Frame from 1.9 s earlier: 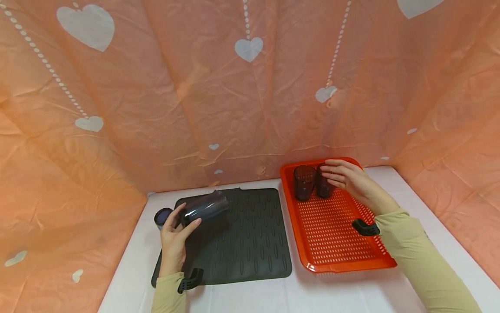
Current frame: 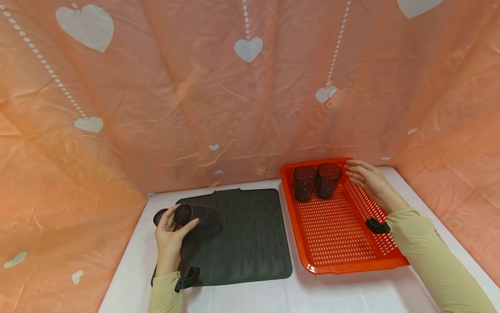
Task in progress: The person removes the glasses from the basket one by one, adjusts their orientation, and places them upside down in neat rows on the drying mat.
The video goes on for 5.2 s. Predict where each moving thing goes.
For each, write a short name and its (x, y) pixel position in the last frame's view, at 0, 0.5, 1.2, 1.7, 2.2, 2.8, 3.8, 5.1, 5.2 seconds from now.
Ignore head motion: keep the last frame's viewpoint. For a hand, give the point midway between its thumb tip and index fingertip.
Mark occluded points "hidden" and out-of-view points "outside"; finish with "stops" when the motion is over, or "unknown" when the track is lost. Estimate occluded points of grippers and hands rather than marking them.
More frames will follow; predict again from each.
right hand: (345, 163) (341, 162) (339, 161) (337, 161) (335, 162) (332, 165) (329, 168) (324, 171) (323, 171)

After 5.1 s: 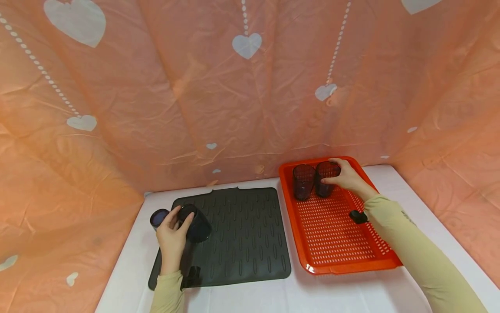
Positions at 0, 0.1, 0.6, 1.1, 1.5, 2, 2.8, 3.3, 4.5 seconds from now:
dark purple translucent glass: (327, 179) (327, 179) (326, 179) (326, 179) (327, 179) (333, 182) (338, 176) (335, 172) (315, 172)
right hand: (323, 170) (323, 170) (322, 171) (323, 171) (324, 172) (329, 172) (339, 163) (339, 158) (321, 158)

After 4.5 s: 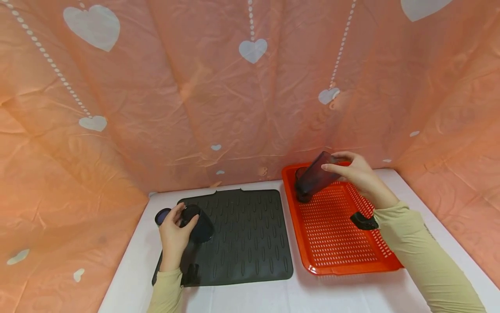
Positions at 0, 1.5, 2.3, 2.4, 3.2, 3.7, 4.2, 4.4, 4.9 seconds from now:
dark purple translucent glass: (318, 174) (294, 181) (287, 185) (287, 185) (277, 188) (271, 189) (269, 191) stops
left hand: (187, 210) (187, 208) (202, 203) (205, 202) (222, 201) (233, 203) (242, 202) (246, 202) (253, 200)
right hand: (324, 160) (302, 167) (293, 172) (293, 172) (284, 175) (281, 175) (277, 178) stops

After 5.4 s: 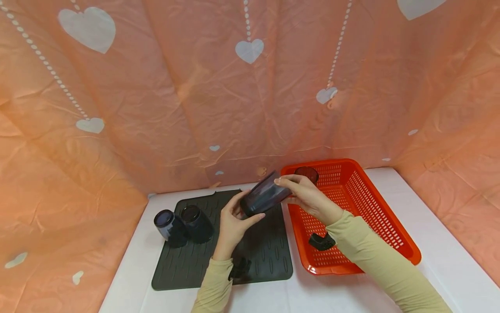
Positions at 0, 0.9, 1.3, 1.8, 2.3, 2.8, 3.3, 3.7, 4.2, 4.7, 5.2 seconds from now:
dark purple translucent glass: (265, 195) (260, 200) (258, 202) (239, 203) (231, 206) (227, 207) (223, 208) (222, 211) (222, 213) (224, 217) (224, 220)
left hand: (253, 202) (246, 205) (243, 206) (224, 203) (218, 206) (212, 207) (211, 208) (209, 211) (211, 212) (216, 211) (217, 211)
right hand: (274, 180) (275, 185) (276, 182) (285, 177) (294, 176) (300, 173) (307, 171) (315, 169) (321, 168) (326, 167) (326, 169)

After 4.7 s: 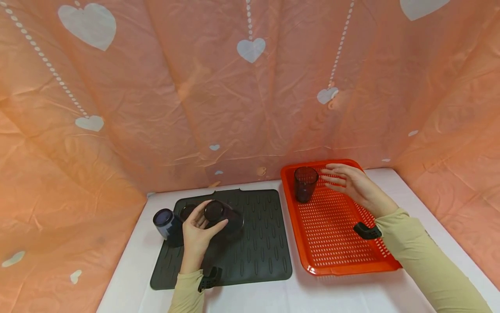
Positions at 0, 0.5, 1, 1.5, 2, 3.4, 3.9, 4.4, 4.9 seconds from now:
right hand: (326, 167) (326, 169) (326, 165) (324, 164) (321, 162) (315, 163) (314, 163) (310, 163) (309, 164)

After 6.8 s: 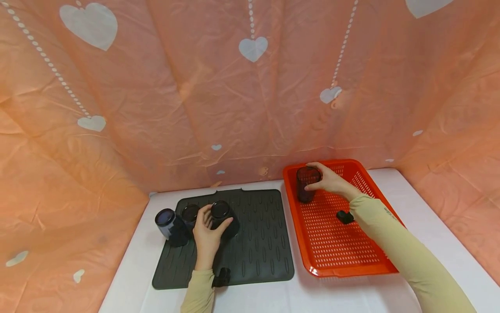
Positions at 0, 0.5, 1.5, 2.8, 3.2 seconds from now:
dark purple translucent glass: (308, 184) (308, 184) (310, 185) (322, 192) (322, 188)
right hand: (303, 176) (304, 176) (305, 178) (317, 183) (319, 178)

